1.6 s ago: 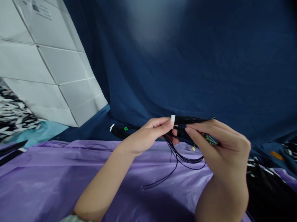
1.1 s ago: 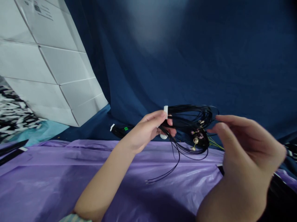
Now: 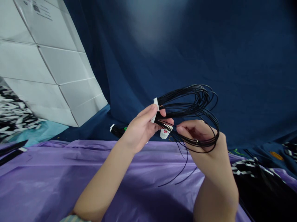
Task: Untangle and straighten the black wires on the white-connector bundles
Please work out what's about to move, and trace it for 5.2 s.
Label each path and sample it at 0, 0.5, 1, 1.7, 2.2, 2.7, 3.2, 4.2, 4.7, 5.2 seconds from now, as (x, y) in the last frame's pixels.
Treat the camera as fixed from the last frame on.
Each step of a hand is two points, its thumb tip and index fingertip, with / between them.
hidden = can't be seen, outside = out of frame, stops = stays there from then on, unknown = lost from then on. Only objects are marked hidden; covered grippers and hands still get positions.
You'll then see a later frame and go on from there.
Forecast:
black wire bundle with white connectors: (190, 112) (190, 115) (190, 120) (186, 125) (185, 125) (185, 127) (185, 128) (183, 127) stops
left hand: (159, 104)/(162, 112) (163, 106)/(164, 118) (167, 109)/(168, 121) (171, 113)/(172, 127) (174, 118)/(174, 130) (175, 120)/(174, 132) (176, 120)/(173, 132) (174, 117)/(170, 130) (177, 121)/(173, 134) (177, 119)/(174, 130)
right hand: (179, 129)/(177, 132) (252, 129)/(243, 136) (294, 117)/(274, 115) (198, 132)/(197, 137) (196, 135)/(195, 139) (196, 134)/(195, 137) (198, 134)/(197, 138) (193, 130)/(191, 132) (190, 130)/(185, 131) (189, 129)/(187, 125)

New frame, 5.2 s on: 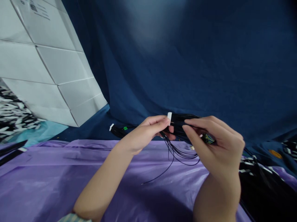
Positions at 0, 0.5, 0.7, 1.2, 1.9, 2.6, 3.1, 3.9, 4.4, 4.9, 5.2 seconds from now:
black wire bundle with white connectors: (180, 125) (192, 110) (191, 107) (190, 110) (187, 121) (185, 125) (184, 125) (182, 126) (181, 125) (179, 125) (178, 124)
left hand: (176, 118)/(173, 129) (154, 100)/(156, 115) (150, 98)/(152, 112) (149, 99)/(152, 115) (160, 106)/(159, 120) (166, 109)/(163, 121) (167, 113)/(165, 125) (171, 117)/(169, 130) (170, 116)/(168, 128) (170, 115)/(169, 127) (168, 114)/(167, 126)
right hand: (187, 128)/(185, 124) (188, 136)/(179, 136) (186, 145)/(176, 150) (197, 139)/(193, 145) (245, 147)/(226, 150) outside (204, 138)/(202, 129) (196, 132)/(190, 128) (193, 128)/(188, 125) (189, 127)/(185, 126) (187, 127)/(183, 127)

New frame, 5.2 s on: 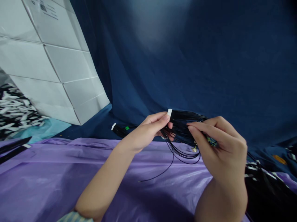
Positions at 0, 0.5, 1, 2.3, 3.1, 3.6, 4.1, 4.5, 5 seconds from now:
black wire bundle with white connectors: (183, 125) (182, 126) (182, 127) (182, 109) (185, 112) (188, 123) (188, 120) (189, 118) (191, 118)
left hand: (173, 114)/(171, 126) (174, 117)/(173, 128) (178, 119)/(175, 132) (157, 103)/(162, 111) (168, 108)/(167, 117) (175, 117)/(175, 126) (172, 114)/(175, 124) (173, 114)/(179, 123) (180, 117)/(183, 127)
right hand: (192, 128)/(188, 128) (189, 127)/(185, 130) (188, 127)/(185, 130) (198, 136)/(193, 134) (235, 113)/(228, 111) (205, 128)/(213, 129) (201, 131)/(200, 138) (201, 131)/(200, 139) (193, 124)/(187, 127)

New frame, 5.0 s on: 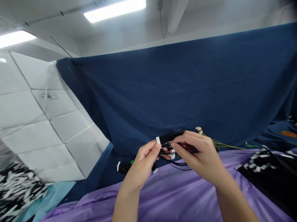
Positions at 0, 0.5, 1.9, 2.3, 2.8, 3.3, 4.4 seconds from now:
black wire bundle with white connectors: (172, 139) (172, 140) (201, 142) (206, 145) (200, 146) (202, 150) (190, 131)
left hand: (163, 142)/(170, 148) (165, 143)/(171, 150) (165, 140)/(168, 140) (168, 153)/(179, 137) (178, 153)/(182, 156) (193, 160)/(187, 169) (188, 149)/(181, 168)
right hand: (175, 143)/(172, 147) (173, 144)/(172, 150) (266, 122)/(224, 136) (257, 131)/(216, 153) (228, 122)/(207, 150) (231, 115)/(227, 143) (190, 125)/(192, 121)

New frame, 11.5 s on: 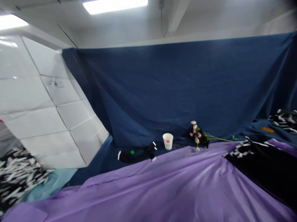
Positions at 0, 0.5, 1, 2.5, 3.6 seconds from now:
black wire bundle with wide white connector: hidden hidden (150, 148) (131, 130) (128, 135)
black wire bundle with small white connectors: hidden hidden (160, 154) (170, 177) (170, 177)

